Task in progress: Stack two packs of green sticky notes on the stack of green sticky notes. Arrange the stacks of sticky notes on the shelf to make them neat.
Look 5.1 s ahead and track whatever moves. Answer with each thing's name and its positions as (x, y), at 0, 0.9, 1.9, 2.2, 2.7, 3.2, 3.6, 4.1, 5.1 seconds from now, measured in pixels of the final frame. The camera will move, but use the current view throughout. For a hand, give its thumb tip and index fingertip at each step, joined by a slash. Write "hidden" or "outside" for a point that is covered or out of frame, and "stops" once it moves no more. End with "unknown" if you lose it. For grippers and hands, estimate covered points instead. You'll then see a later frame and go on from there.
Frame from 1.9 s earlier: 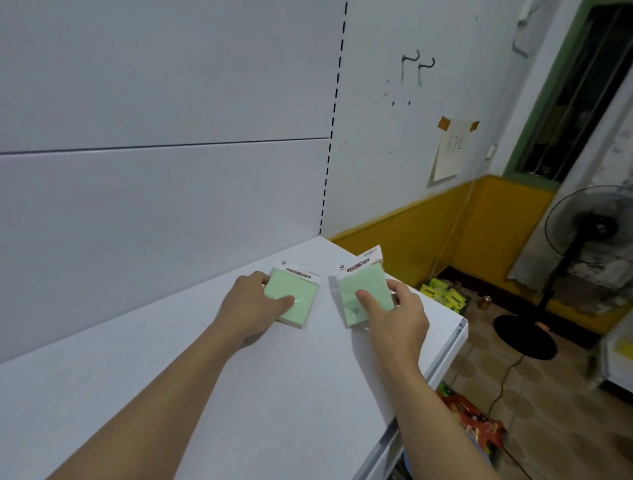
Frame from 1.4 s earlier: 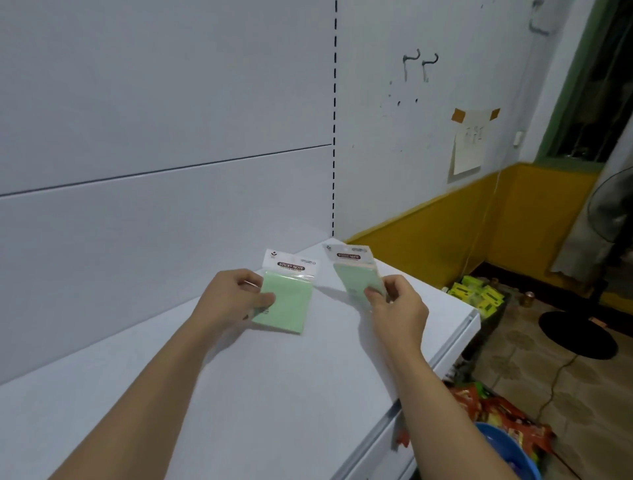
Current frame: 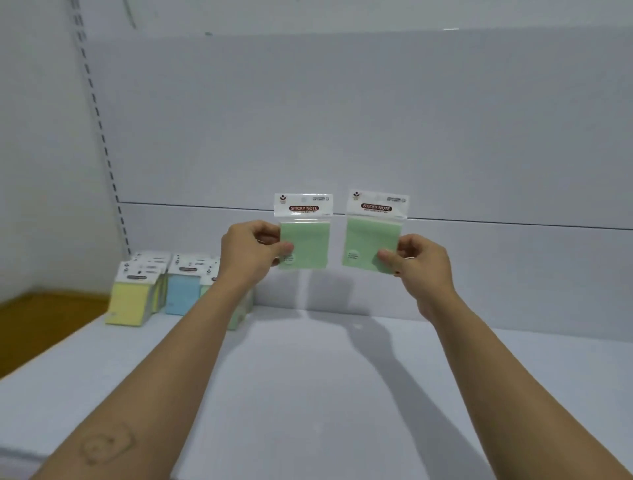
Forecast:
green sticky note pack: (304, 234) (155, 289) (189, 302) (208, 304) stops
green sticky note pack: (374, 233) (194, 286) (204, 303) (204, 303) hidden hidden hidden hidden hidden
left hand: (291, 249)/(284, 237) (139, 302)/(131, 293) (172, 313)/(170, 303) (193, 312)/(189, 304) (198, 310)/(189, 309) (197, 311)/(190, 309) (184, 298)/(179, 280) (175, 270)/(173, 224) outside
right hand: (377, 256)/(387, 254) (210, 301)/(216, 298) (226, 317)/(247, 298) (238, 318)/(252, 302) (238, 318)/(249, 304) (223, 321)/(235, 311) (215, 312)/(245, 295) (205, 257)/(239, 213) (38, 319)/(89, 243)

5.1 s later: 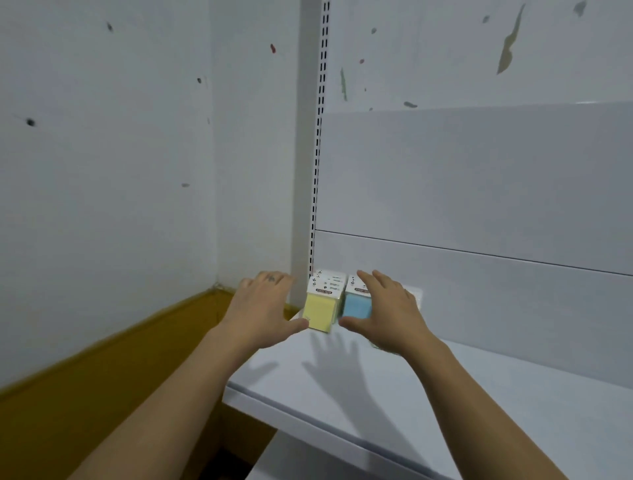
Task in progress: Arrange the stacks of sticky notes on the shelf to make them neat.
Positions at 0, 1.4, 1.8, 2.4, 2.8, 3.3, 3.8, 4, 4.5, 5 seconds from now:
stack of yellow sticky notes: (323, 302) (321, 296) (321, 297) (323, 296) (323, 294) (320, 292) stops
left hand: (311, 314)/(298, 267) (315, 323)/(313, 303) (316, 319)/(317, 299) (316, 317)/(313, 301) (317, 314)/(313, 304) (316, 296)/(313, 291) (316, 296)/(305, 277) (335, 307)/(333, 286) (361, 315)/(373, 286) (364, 315)/(369, 282)
right hand: (339, 318)/(359, 266) (324, 315)/(331, 311) (322, 313)/(338, 294) (324, 311)/(336, 295) (325, 312)/(335, 299) (330, 307)/(340, 300) (333, 298)/(339, 287) (356, 291)/(359, 273) (362, 329)/(376, 299) (359, 334)/(377, 305)

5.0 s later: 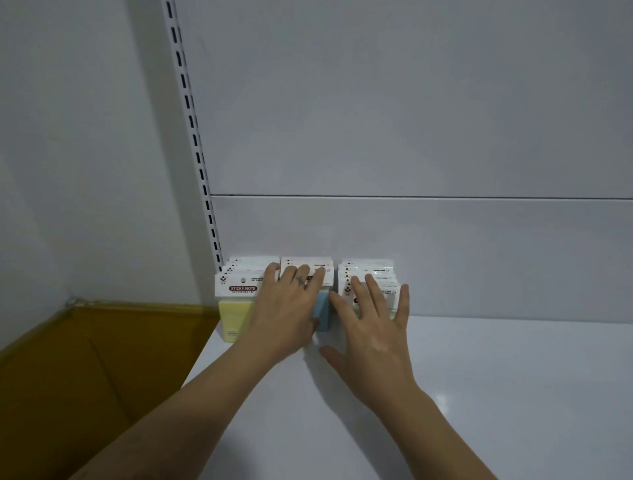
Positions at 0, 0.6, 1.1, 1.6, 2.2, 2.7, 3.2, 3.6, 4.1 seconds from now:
green sticky note pack: (357, 331) (357, 331) (357, 331) (369, 330) stops
stack of green sticky notes: (367, 285) (367, 285) (367, 285) (368, 312) stops
left hand: (319, 317)/(318, 266) (311, 325)/(309, 294) (360, 330)/(333, 286) (354, 356)/(342, 308) (354, 351)/(344, 319) (355, 345)/(344, 312) (350, 325)/(337, 314) (350, 320)/(341, 320) (350, 323)/(342, 320)
right hand: (321, 356)/(339, 303) (330, 359)/(351, 290) (367, 342)/(402, 260) (372, 359)/(374, 302) (378, 352)/(377, 308) (368, 347)/(376, 303) (377, 320)/(381, 296) (388, 311)/(385, 314) (386, 313)/(390, 309)

